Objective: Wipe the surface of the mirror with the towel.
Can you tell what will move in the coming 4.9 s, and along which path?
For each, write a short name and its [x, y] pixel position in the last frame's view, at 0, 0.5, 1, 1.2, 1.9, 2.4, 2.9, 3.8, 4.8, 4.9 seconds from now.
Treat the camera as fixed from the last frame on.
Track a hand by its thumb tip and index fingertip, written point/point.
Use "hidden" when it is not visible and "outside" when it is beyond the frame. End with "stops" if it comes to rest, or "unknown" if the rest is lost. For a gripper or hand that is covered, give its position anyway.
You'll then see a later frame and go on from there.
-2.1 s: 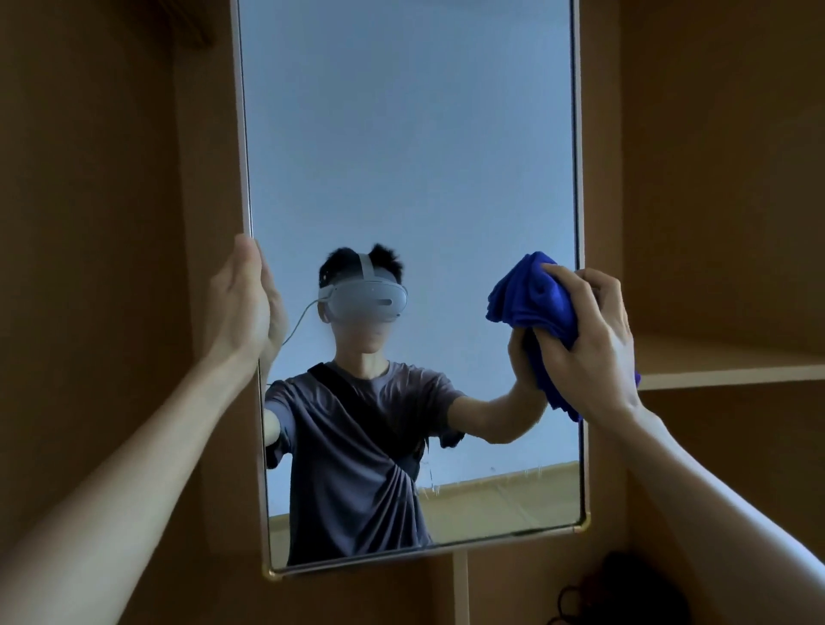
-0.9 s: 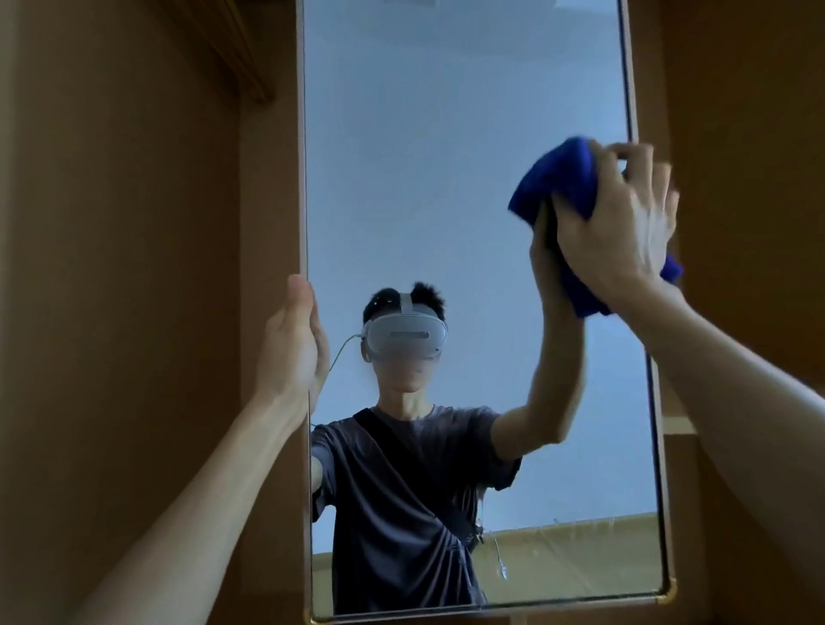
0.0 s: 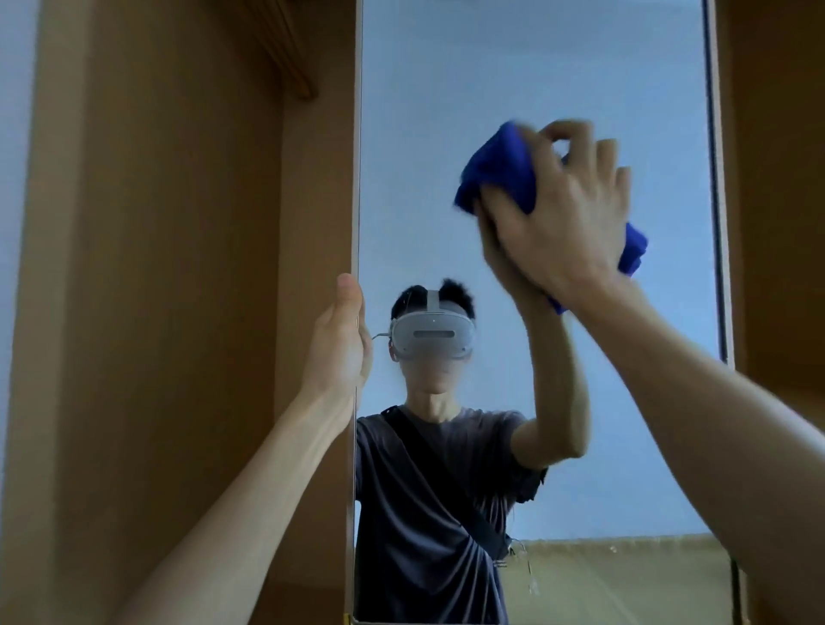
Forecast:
blue towel: [528, 200] [443, 261] [420, 435] [425, 436] [441, 596] [417, 586] [598, 598] [649, 373] [668, 591] outside
right hand: [498, 183]/[523, 125] [423, 266]/[403, 209] [392, 446]/[369, 389] [416, 429]/[378, 386] [412, 581]/[379, 558] [402, 582]/[375, 529] [591, 591]/[581, 538] [634, 357]/[671, 310] [641, 579]/[664, 531] outside/[652, 578]

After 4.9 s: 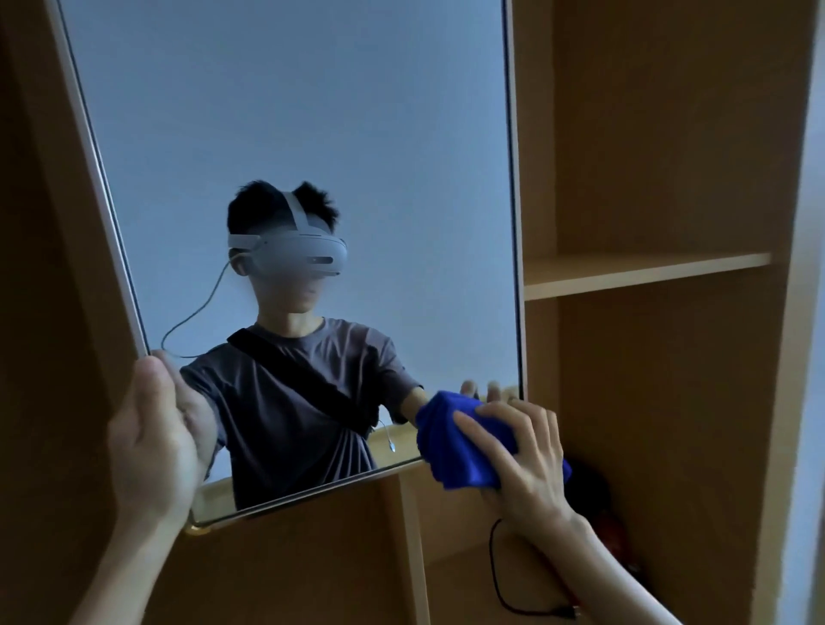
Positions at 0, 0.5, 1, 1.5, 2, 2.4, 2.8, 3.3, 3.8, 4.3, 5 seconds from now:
blue towel: [474, 442] [538, 391] [538, 362] [548, 353] [542, 391] [537, 220] outside outside outside outside outside
left hand: [148, 356]/[215, 418] [141, 357]/[222, 392] [149, 346]/[176, 410] [143, 353]/[166, 414] [139, 353]/[195, 395] [85, 180]/[142, 208] outside outside outside outside outside
right hand: [463, 447]/[463, 407] [540, 362]/[535, 362] [564, 300]/[541, 286] [536, 290]/[549, 299] [533, 328]/[548, 338] [533, 141]/[544, 160] outside outside outside outside outside

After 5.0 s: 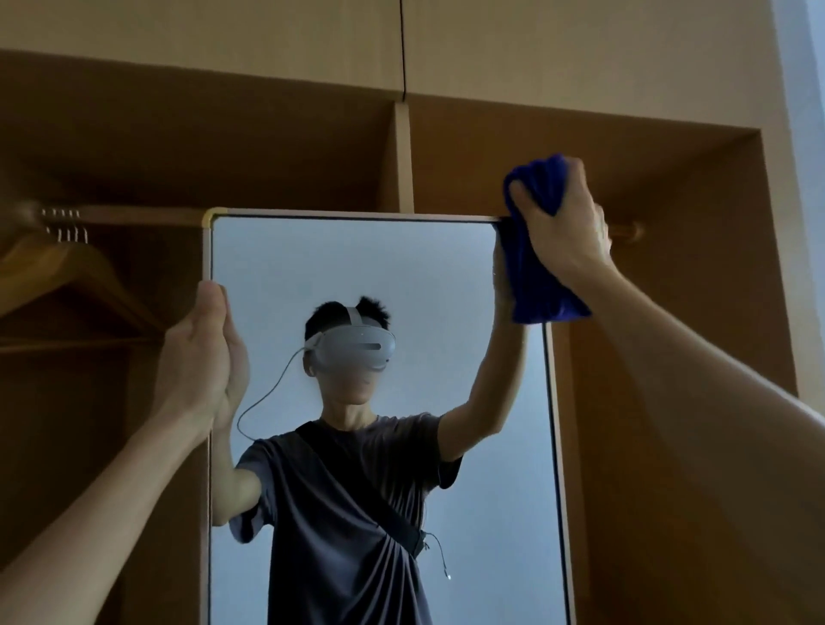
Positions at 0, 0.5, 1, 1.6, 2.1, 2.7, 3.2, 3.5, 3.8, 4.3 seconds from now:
blue towel: [541, 245] [457, 249] [362, 247] [407, 250] [244, 308] [65, 252] [232, 260] [242, 267] [238, 228] [237, 254]
left hand: [203, 280]/[242, 302] [209, 283]/[232, 332] [204, 279]/[250, 322] [201, 276]/[243, 313] [194, 279]/[245, 267] [126, 239]/[111, 248] [189, 211]/[229, 238] [223, 230]/[201, 219] [206, 189]/[196, 199] [239, 209]/[216, 213]
right hand: [514, 182]/[537, 179] [398, 217]/[427, 193] [276, 199]/[320, 195] [332, 211]/[366, 207] [156, 198]/[220, 238] [300, 218]/[305, 202] [302, 206]/[304, 210] [303, 196]/[304, 210] stops

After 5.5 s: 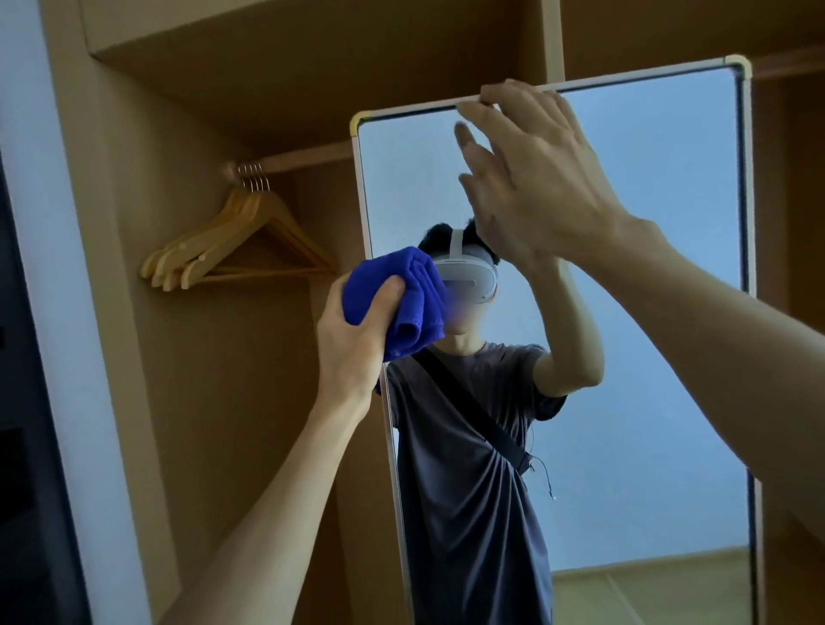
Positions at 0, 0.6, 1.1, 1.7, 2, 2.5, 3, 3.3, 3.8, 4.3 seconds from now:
blue towel: [397, 304] [408, 400] [416, 448] [426, 558] [412, 437] [434, 606] [435, 624] outside outside outside
left hand: [394, 280]/[380, 268] [407, 382]/[388, 360] [411, 430]/[400, 416] [424, 546]/[415, 531] [406, 420]/[397, 413] [431, 594]/[421, 575] [427, 611]/[420, 586] outside outside outside
right hand: [481, 143]/[473, 112] [662, 414]/[654, 395] [603, 515]/[598, 488] [594, 520]/[593, 484] [591, 521]/[594, 482] [592, 525]/[592, 485] [607, 589]/[605, 553] outside outside outside

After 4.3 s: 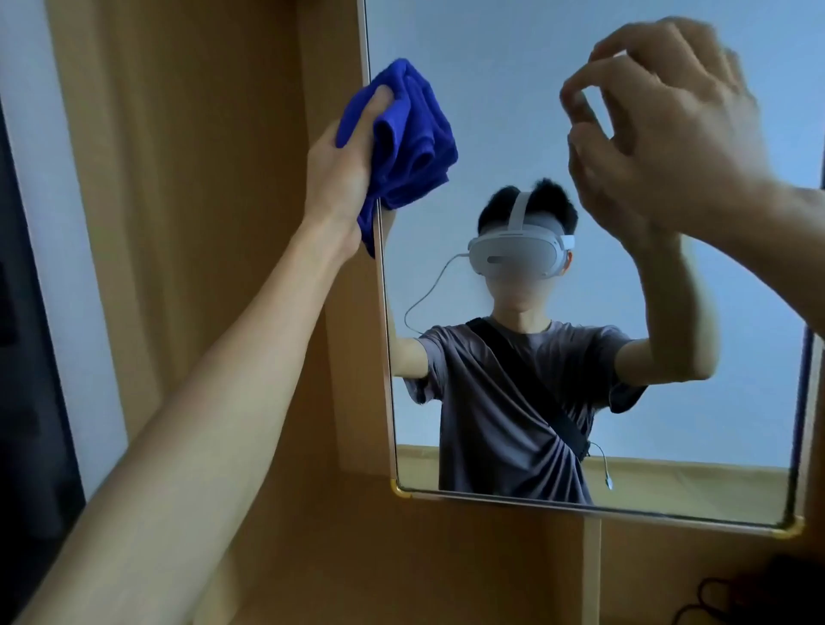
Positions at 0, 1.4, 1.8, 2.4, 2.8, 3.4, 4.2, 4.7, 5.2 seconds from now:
blue towel: [400, 139] [354, 481] [394, 494] [453, 513] [747, 475] [750, 450] [448, 423] [627, 311] [632, 256]
left hand: [388, 102]/[395, 118] [323, 473]/[313, 440] unknown
right hand: [593, 117]/[588, 84] [431, 472]/[445, 396] unknown

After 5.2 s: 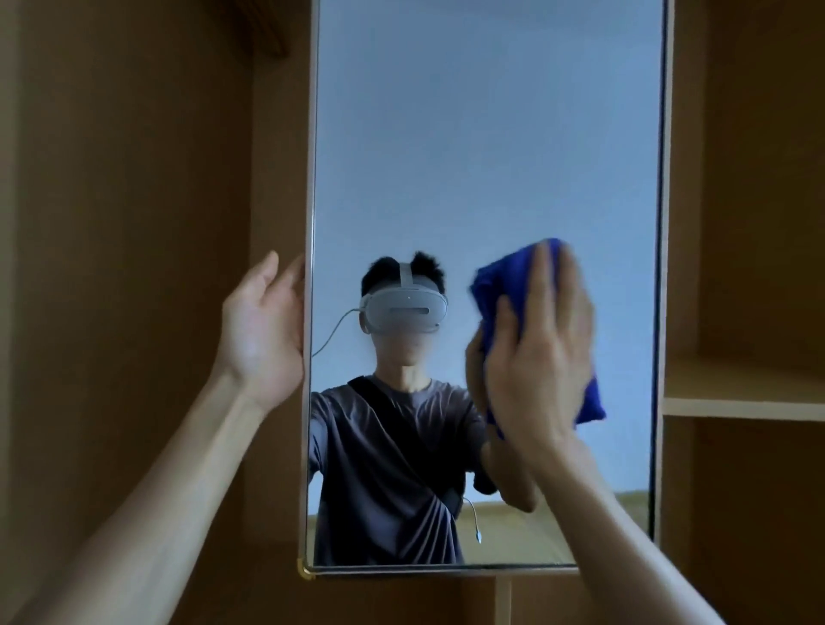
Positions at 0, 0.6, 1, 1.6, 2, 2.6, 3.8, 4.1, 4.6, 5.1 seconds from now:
blue towel: [535, 329] [506, 231] [620, 202] [386, 181] [644, 92] outside outside outside outside outside
left hand: [275, 251]/[332, 248] [323, 254]/[351, 283] [292, 154]/[353, 181] [259, 113]/[341, 151] [313, 6]/[354, 70] outside outside outside outside outside
right hand: [516, 295]/[550, 252] [481, 212]/[484, 157] [619, 142]/[672, 93] [362, 179]/[340, 120] [630, 53]/outside outside outside outside outside outside

